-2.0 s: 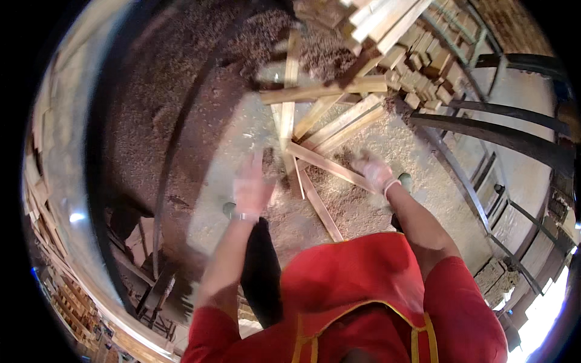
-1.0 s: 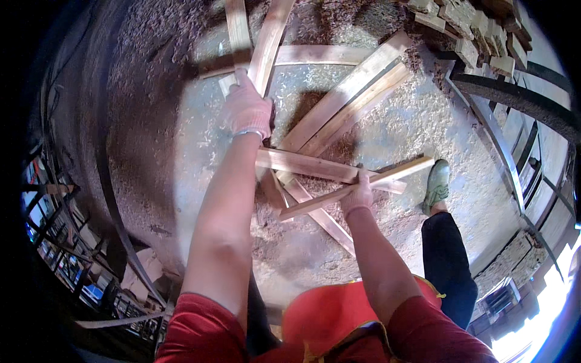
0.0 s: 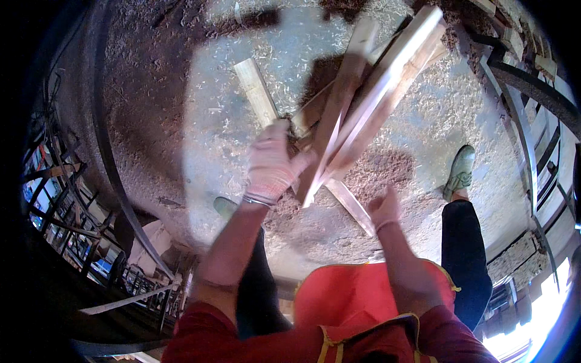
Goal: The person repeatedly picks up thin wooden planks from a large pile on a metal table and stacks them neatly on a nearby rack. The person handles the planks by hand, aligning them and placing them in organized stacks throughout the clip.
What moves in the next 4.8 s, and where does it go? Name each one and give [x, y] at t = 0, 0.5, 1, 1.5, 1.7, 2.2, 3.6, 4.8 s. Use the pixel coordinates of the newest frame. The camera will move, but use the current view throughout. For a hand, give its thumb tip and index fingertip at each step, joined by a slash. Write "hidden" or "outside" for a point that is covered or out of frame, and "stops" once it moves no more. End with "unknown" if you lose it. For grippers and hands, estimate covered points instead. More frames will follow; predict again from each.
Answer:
bundle of wooden planks: [372, 104] [371, 100] [364, 98] [359, 140] [374, 173] [95, 356] [86, 327] [91, 329]
thin wooden plank: [271, 123] [319, 77] [332, 84] hidden hidden hidden hidden hidden
thin wooden plank: [338, 191] [330, 184] [417, 119] [399, 130] hidden hidden hidden hidden
left hand: [306, 152]/[280, 120] [317, 94]/[296, 65] [332, 83]/[320, 71] [335, 157]/[336, 149] [339, 221]/[335, 205] outside [104, 343]/[108, 334] [111, 344]/[106, 327]
right hand: [392, 181]/[382, 190] [363, 197]/[352, 200] [395, 136]/[399, 132] [364, 176]/[359, 172] [372, 248]/[373, 224] unknown

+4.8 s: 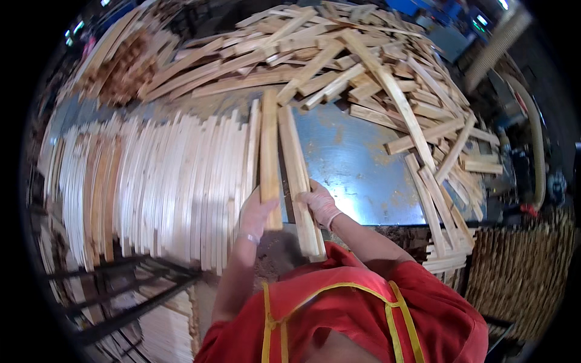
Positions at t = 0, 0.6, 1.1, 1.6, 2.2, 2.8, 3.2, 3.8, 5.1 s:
bundle of wooden planks: [283, 172] [253, 172] hidden hidden hidden hidden hidden hidden hidden
thin wooden plank: [406, 113] [441, 111] [425, 143] [309, 191] hidden hidden hidden hidden hidden
pair of wooden planks: [433, 204] [433, 204] [433, 204] [422, 211] [393, 140] [284, 183] hidden hidden hidden
thin wooden plank: [456, 150] [456, 150] [456, 150] [456, 150] [456, 150] [460, 173] [452, 194] [380, 163] [308, 189]
left hand: [278, 201]/[273, 189] [269, 216]/[251, 193] [352, 157]/[337, 139] [278, 186]/[267, 164] [386, 192]/[372, 169] [278, 220]/[267, 199] [328, 222]/[321, 199] [359, 222]/[347, 201] [256, 292]/[257, 287]
right hand: [300, 196]/[299, 184] [387, 133]/[392, 124] [372, 176]/[377, 154] [420, 223]/[422, 201] [419, 159]/[425, 147] [451, 225]/[462, 205] [455, 192]/[458, 189] [383, 230]/[376, 230] [318, 195]/[316, 182]

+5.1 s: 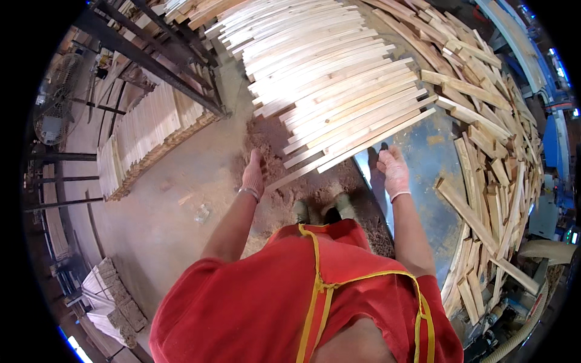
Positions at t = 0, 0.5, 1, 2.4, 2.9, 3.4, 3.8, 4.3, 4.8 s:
batch of aligned pale planks: [350, 118] [353, 120] [377, 133] [358, 125] [339, 111] [371, 130] [379, 139] [462, 60] [461, 89]
left hand: [253, 156]/[256, 158] [266, 131]/[279, 133] [343, 121]/[333, 120] [338, 94]/[346, 88] [246, 97]/[253, 104] [343, 106]/[322, 95] [367, 119]/[357, 104] [414, 46]/[399, 8] [370, 116]/[352, 51]
right hand: [380, 152]/[386, 146] [394, 142]/[396, 138] [405, 143]/[413, 141] [385, 164]/[398, 152] [390, 142]/[397, 140] [411, 138]/[417, 145] [409, 153]/[415, 150] [478, 120]/[492, 122] [447, 150]/[451, 146]

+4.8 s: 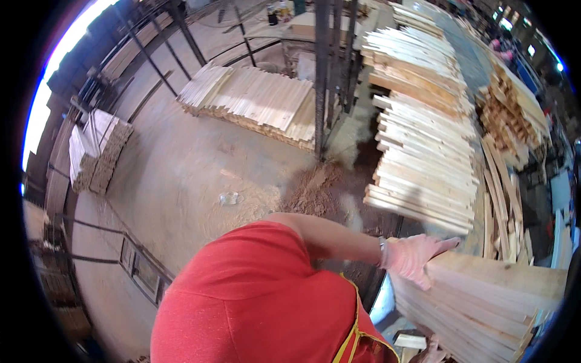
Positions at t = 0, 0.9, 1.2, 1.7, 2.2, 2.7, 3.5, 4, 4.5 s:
batch of aligned pale planks: [481, 309] [265, 106] [257, 105] [298, 102] [301, 108] stops
thin wooden plank: hidden hidden hidden hidden [287, 101] [287, 99] [278, 97] [325, 112] [327, 111]
left hand: [422, 288]/[452, 237] [227, 135]/[222, 122] [230, 116]/[226, 112] [280, 102]/[276, 104] [289, 111]/[279, 107] [287, 112]/[280, 107] [275, 104]/[275, 104] [324, 116]/[323, 113] [293, 109]/[289, 97]
right hand: [438, 334]/[442, 331] [282, 139]/[293, 138] [274, 117]/[284, 122] [312, 104]/[324, 114] [312, 117]/[320, 118] [316, 119]/[326, 122] [295, 117]/[304, 118] [284, 162]/[290, 165] [303, 129]/[314, 131]

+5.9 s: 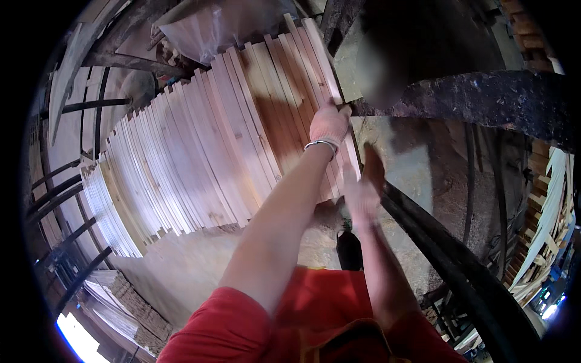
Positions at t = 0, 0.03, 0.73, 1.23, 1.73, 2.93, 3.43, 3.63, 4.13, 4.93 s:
batch of aligned pale planks: [281, 118] [281, 118] [283, 121] [293, 119] [299, 120] hidden hidden hidden hidden hidden
thin wooden plank: [337, 104] [337, 103] [348, 101] [344, 97] [337, 101] hidden hidden hidden hidden hidden
pair of wooden planks: hidden hidden hidden hidden hidden hidden [541, 300] [541, 300] [541, 286] [538, 274]
left hand: [347, 108]/[336, 102] [347, 109]/[337, 103] [288, 125]/[253, 105] [303, 123]/[262, 100] [332, 120]/[311, 113] [389, 278]/[386, 264] [490, 299]/[496, 284] [502, 289]/[510, 273] [522, 272]/[533, 261] [495, 281]/[505, 270]
right hand: [342, 167]/[359, 155] [343, 157]/[362, 148] [352, 145]/[361, 140] [348, 147]/[357, 147] [353, 146]/[355, 140] [472, 308]/[476, 296] [512, 296]/[515, 298] [513, 285]/[509, 285] [530, 289]/[536, 284] [518, 276]/[528, 263]

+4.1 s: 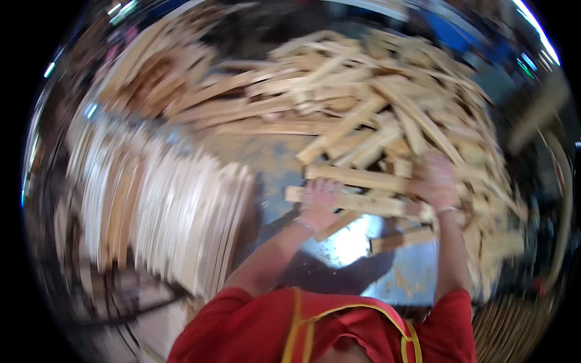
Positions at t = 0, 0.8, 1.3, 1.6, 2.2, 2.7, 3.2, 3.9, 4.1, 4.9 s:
thin wooden plank: [354, 202] [297, 261] [219, 255] hidden hidden hidden hidden hidden hidden hidden
pair of wooden planks: [377, 181] [291, 221] [295, 235] [232, 254] hidden hidden hidden hidden hidden hidden
batch of aligned pale planks: [207, 227] [207, 227] [207, 227] [218, 243] [249, 235] [240, 195] [255, 164] [150, 311] [155, 343] [163, 302]
left hand: [340, 216]/[340, 187] [276, 282]/[270, 265] [239, 262]/[230, 249] [173, 267]/[167, 270] [218, 240]/[208, 243] [213, 216]/[191, 194] [210, 237]/[184, 204] [182, 360]/[167, 358] outside [173, 319]/[172, 322]
right hand: [420, 180]/[423, 161] [333, 230]/[336, 201] [312, 221]/[315, 214] [250, 242]/[260, 232] [273, 212]/[287, 212] [280, 201]/[290, 181] [292, 211]/[303, 185] [182, 321]/[176, 309] [171, 345]/[165, 339] [191, 328]/[190, 316]

